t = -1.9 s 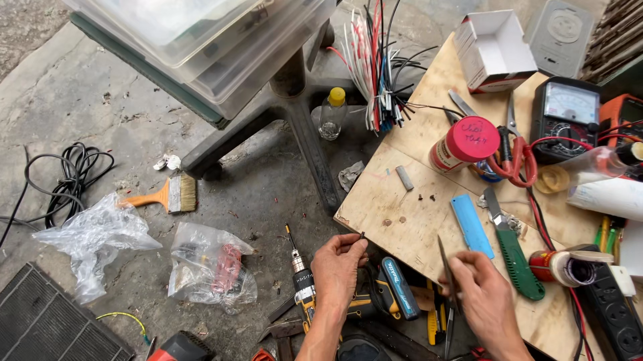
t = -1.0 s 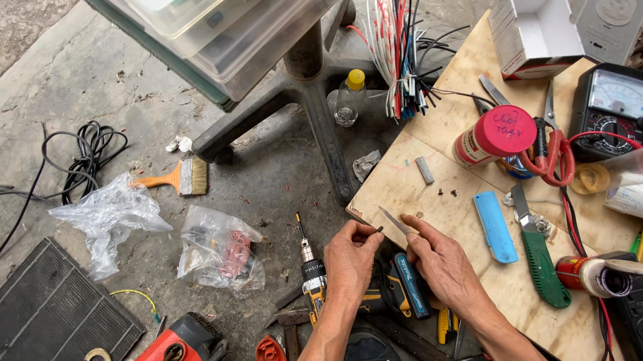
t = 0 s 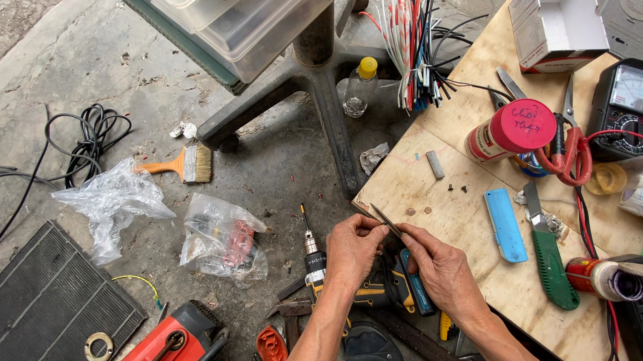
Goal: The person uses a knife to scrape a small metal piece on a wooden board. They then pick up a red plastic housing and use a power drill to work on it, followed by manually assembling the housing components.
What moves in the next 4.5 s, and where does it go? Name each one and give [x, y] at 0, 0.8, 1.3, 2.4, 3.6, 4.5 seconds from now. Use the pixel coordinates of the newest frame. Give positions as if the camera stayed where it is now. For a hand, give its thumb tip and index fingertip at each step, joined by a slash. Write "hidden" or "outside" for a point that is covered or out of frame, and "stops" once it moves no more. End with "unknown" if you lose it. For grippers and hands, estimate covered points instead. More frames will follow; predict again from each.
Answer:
thin metal file: [389, 224] [392, 246] [422, 256] [397, 225] [388, 223] [386, 219]
right hand: [406, 242]/[395, 227] [409, 268]/[408, 253] [432, 282]/[432, 278] [409, 255]/[402, 230] [409, 255]/[401, 230] [404, 256]/[396, 227]

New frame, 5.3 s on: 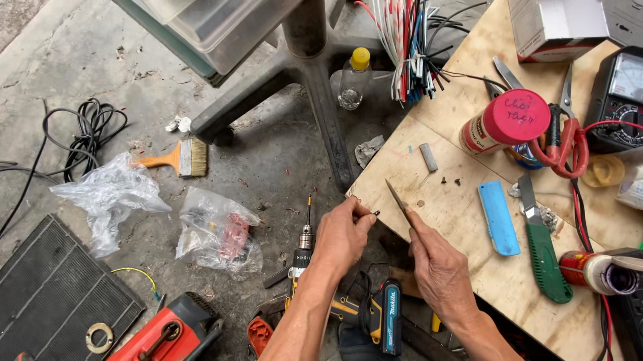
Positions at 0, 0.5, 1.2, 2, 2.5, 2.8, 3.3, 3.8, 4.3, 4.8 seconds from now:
thin metal file: [400, 204] [381, 208] [395, 216] [404, 272] [421, 272] [420, 273] [427, 227] [417, 233] [414, 233] [412, 235]
small dark metal piece: [376, 214] [377, 214] [367, 234] [298, 355] [309, 339] [343, 298] [411, 235] [411, 238] [410, 239] hidden
left hand: [371, 219]/[367, 223] [373, 220]/[366, 223] [365, 237]/[365, 241] outside/[298, 352] [312, 358]/[304, 336] [341, 310]/[341, 298] [411, 239]/[409, 241] [409, 241]/[406, 244] stops
right hand: [413, 238]/[408, 209] [399, 240]/[389, 214] [405, 248]/[403, 223] [424, 301]/[400, 277] [435, 305]/[417, 284] [432, 306]/[416, 286] [439, 258]/[430, 232] [431, 267]/[424, 241] [427, 270]/[421, 241] [426, 275]/[422, 248]

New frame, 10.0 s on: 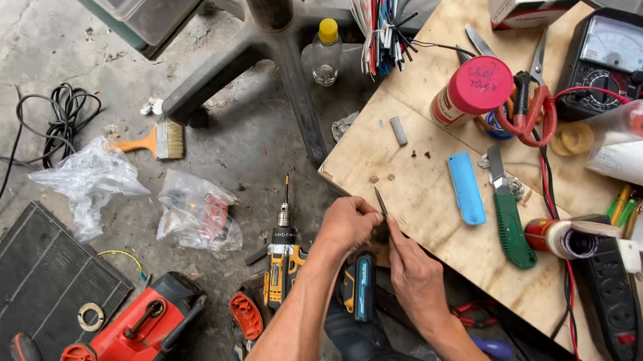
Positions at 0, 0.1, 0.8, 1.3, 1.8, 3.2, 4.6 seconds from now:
thin metal file: [382, 205] [386, 217] [376, 193] [382, 209] [392, 212] [382, 209] [400, 212]
right hand: [395, 245]/[391, 218] [400, 257]/[394, 230] [388, 227]/[383, 200] [398, 248]/[392, 223] [402, 248]/[401, 220] [398, 248]/[393, 221] [410, 249]/[408, 221]

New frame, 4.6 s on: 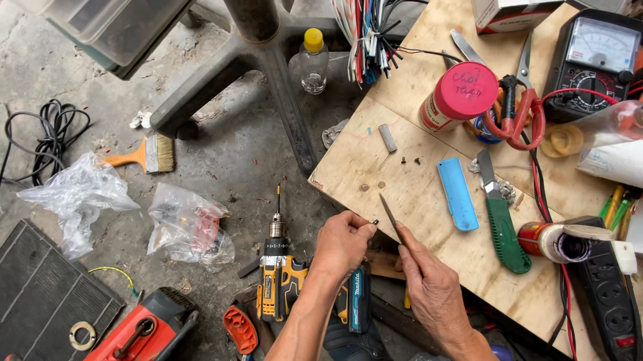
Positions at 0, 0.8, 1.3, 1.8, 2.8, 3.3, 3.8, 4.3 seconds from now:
thin metal file: [391, 218] [375, 218] [377, 219] [375, 220] [370, 209] [375, 217] stops
right hand: [402, 255]/[399, 226] [392, 258]/[386, 229] [394, 258]/[388, 230] [394, 259]/[387, 230] [391, 250]/[381, 220] [396, 259]/[386, 232] stops

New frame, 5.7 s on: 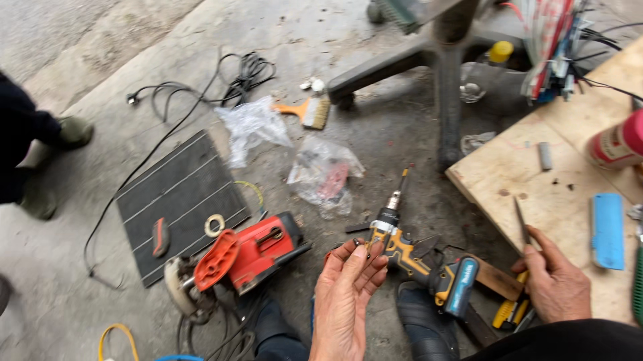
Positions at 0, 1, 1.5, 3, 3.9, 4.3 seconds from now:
thin metal file: [522, 223] [534, 215] [536, 214] [530, 223] [524, 221] [514, 222]
small dark metal piece: [360, 243] [303, 261] [301, 265] [384, 240] [502, 228] [504, 229]
left hand: [360, 249]/[358, 245] [305, 272]/[305, 259] [303, 273]/[302, 262] [380, 252]/[381, 239] [502, 230]/[497, 232] [501, 232]/[498, 235]
right hand: [531, 250]/[528, 227] [541, 239]/[540, 218] [542, 239]/[543, 217] [538, 249]/[531, 227] [535, 253]/[530, 230] [525, 256]/[524, 232]

